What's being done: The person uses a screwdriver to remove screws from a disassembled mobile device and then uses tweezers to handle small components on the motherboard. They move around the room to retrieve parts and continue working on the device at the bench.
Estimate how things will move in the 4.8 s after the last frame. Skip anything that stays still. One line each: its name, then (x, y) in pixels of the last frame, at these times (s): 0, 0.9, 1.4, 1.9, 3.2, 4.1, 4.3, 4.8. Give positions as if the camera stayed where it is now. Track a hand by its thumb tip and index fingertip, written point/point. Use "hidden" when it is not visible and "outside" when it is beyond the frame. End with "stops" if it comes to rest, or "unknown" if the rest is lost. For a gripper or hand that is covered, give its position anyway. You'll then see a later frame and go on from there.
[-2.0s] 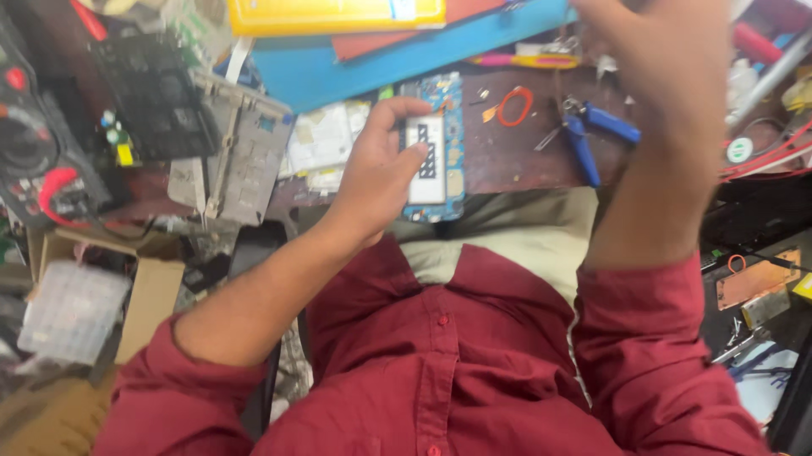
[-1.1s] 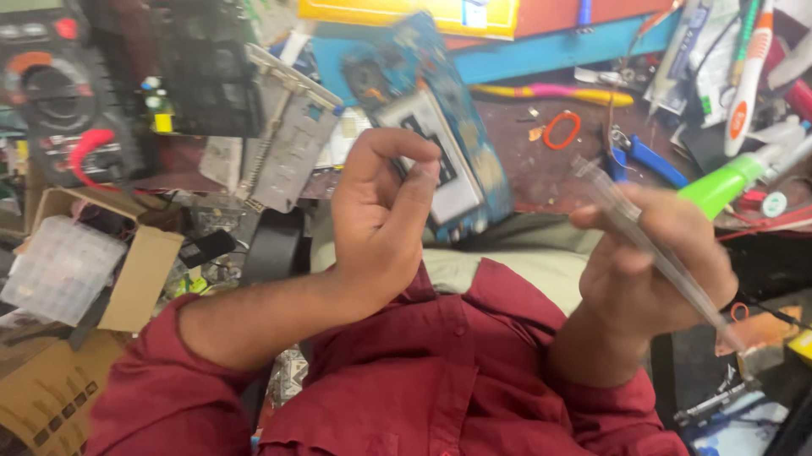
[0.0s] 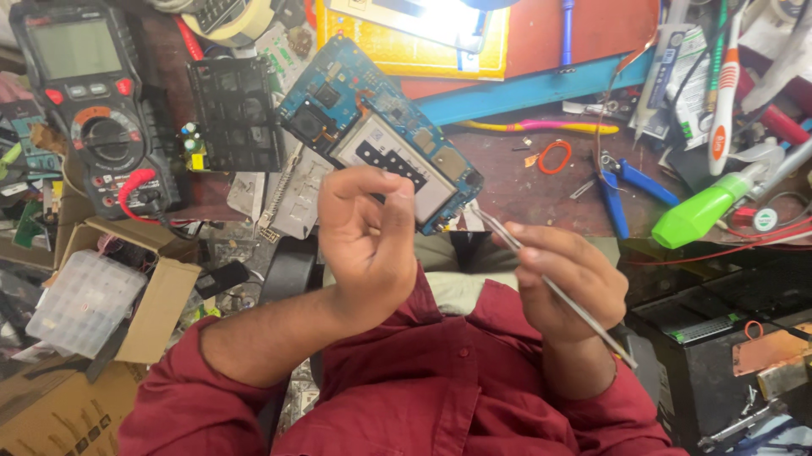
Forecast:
phone chassis with silver battery bay: (381, 142) (470, 184) (421, 188) (443, 191) (600, 170) (595, 187) (597, 188) (592, 194)
blue phone motherboard: (406, 122) (501, 184) (460, 198) (481, 206) (649, 161) (630, 176) (634, 179) (627, 190)
long metal tweezers: (556, 290) (677, 37) outside (651, 10) (691, 38) stops
left hand: (403, 196)/(386, 183) (472, 220)/(481, 212) (448, 204)/(448, 187) (476, 199)/(492, 162) (613, 166)/(600, 121) (603, 179)/(600, 134) (609, 181)/(608, 124) (613, 182)/(604, 137)
right hand: (520, 262)/(527, 245) outside (650, 22)/outside (630, 115)/(676, 66) (637, 207)/(630, 173) (663, 206)/(589, 181) (669, 210)/(592, 183) (664, 214)/(588, 186)

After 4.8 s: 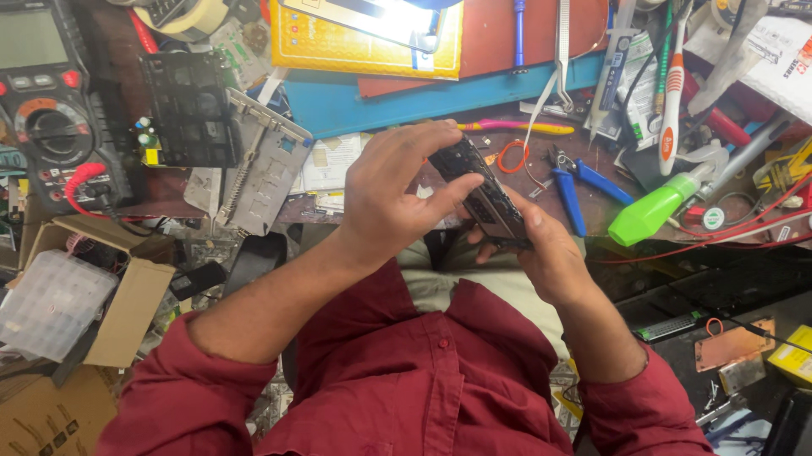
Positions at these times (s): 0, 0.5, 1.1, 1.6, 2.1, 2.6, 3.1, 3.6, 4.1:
phone chassis with silver battery bay: (482, 194) (474, 195) (474, 188) (467, 187) (486, 168) (532, 109) (491, 34) stops
blue phone motherboard: (497, 190) (487, 189) (487, 178) (477, 176) (473, 199) (472, 259) (499, 211) (535, 229) (554, 228)
left hand: (477, 182)/(451, 135) (473, 196)/(437, 138) (446, 169)/(440, 131) (445, 174)/(431, 127) (446, 196)/(438, 163) (445, 263)/(475, 251) (438, 302)/(457, 297) (467, 299)/(482, 291) (451, 247)/(461, 305)
right hand: (535, 213)/(479, 186) (527, 208)/(473, 186) (527, 197)/(470, 180) (519, 198)/(467, 180) (536, 184)/(483, 168) (583, 127)/(527, 100) (581, 86)/(570, 46) (546, 255)/(531, 232) (569, 236)/(559, 231)

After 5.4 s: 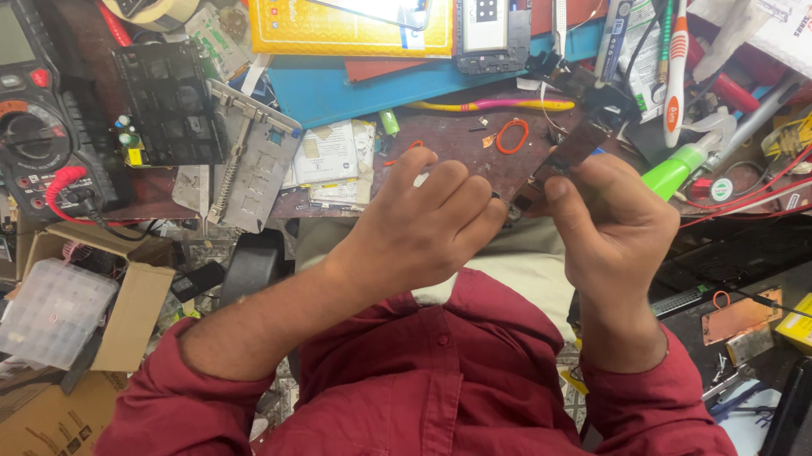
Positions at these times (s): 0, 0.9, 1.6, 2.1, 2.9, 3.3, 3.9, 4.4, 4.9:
blue phone motherboard: (556, 165) (516, 151) (510, 148) (584, 171) (726, 208) (722, 235) (713, 293) outside hidden
left hand: (482, 217)/(490, 202) (476, 199)/(476, 189) (481, 219)/(494, 203) (567, 261)/(570, 258) unknown
right hand: (557, 180)/(554, 161) (529, 159)/(526, 139) (516, 139)/(504, 120) (564, 144)/(554, 117) (736, 205)/(720, 173) (658, 312)/(654, 285) (729, 450)/outside outside outside

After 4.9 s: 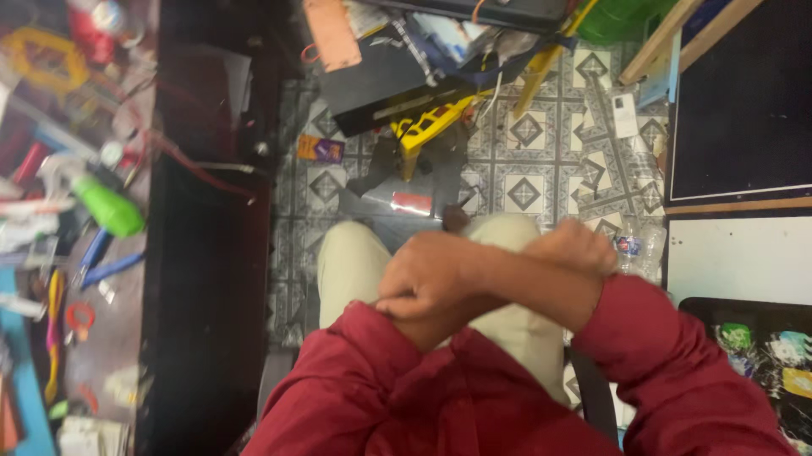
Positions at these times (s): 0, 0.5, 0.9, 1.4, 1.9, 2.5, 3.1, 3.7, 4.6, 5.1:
left hand: (622, 251)/(614, 239) outside outside outside outside outside outside outside outside outside
right hand: (366, 321)/(371, 313) outside outside outside outside outside outside outside outside unknown

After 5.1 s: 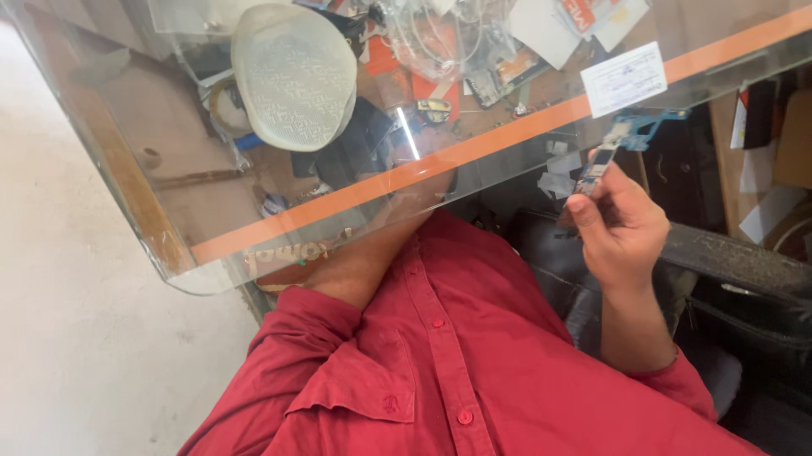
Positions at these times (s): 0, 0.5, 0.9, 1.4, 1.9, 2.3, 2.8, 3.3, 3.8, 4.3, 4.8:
blue phone motherboard: (596, 167) (536, 134) (581, 69) (572, 10) (473, 103) (473, 89) (473, 78) outside outside outside outside
left hand: (463, 135)/(455, 129) (454, 132)/(449, 131) (464, 134)/(458, 132) (476, 110)/(473, 99) (457, 110)/(458, 101) (434, 142)/(428, 114) (371, 271)/(386, 255) outside outside outside outside
right hand: (574, 195)/(594, 156) (520, 174)/(533, 134) (558, 114)/(572, 72) (567, 60)/(568, 22) (496, 136)/(480, 98) (490, 124)/(476, 84) (500, 110)/(481, 72) (484, 4)/outside (493, 25)/outside (500, 12)/outside (494, 30)/outside

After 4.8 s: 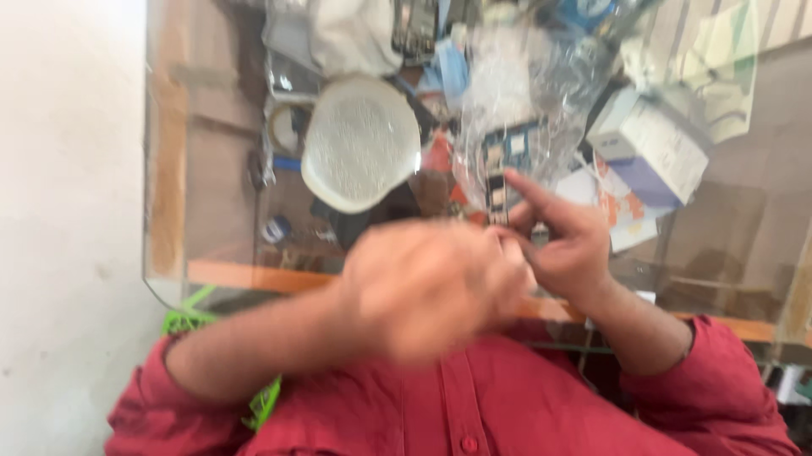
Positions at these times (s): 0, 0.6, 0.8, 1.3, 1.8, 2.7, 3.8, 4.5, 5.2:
blue phone motherboard: (496, 189) (498, 184) (495, 183) (483, 181) (484, 188) (465, 204) (471, 223) (472, 225) (497, 236)
small black phone component: (490, 191) (480, 161) (494, 183) (498, 183) (547, 208) (525, 179) (508, 189) (505, 196) (525, 233)
left hand: (570, 263)/(571, 250) (471, 179)/(479, 166) (472, 192)/(476, 183) (479, 197)/(482, 183) (489, 210)/(488, 190) (481, 186)/(473, 168) (491, 197)/(487, 187) (488, 202)/(481, 197) (506, 236)/(498, 220)
right hand: (495, 234)/(511, 170) (489, 231)/(512, 168) (485, 227)/(510, 164) (500, 210)/(517, 178) (557, 209)/(566, 200) (524, 193)/(526, 169) (512, 205)/(522, 186) (524, 213)/(561, 188) (525, 251)/(537, 242)

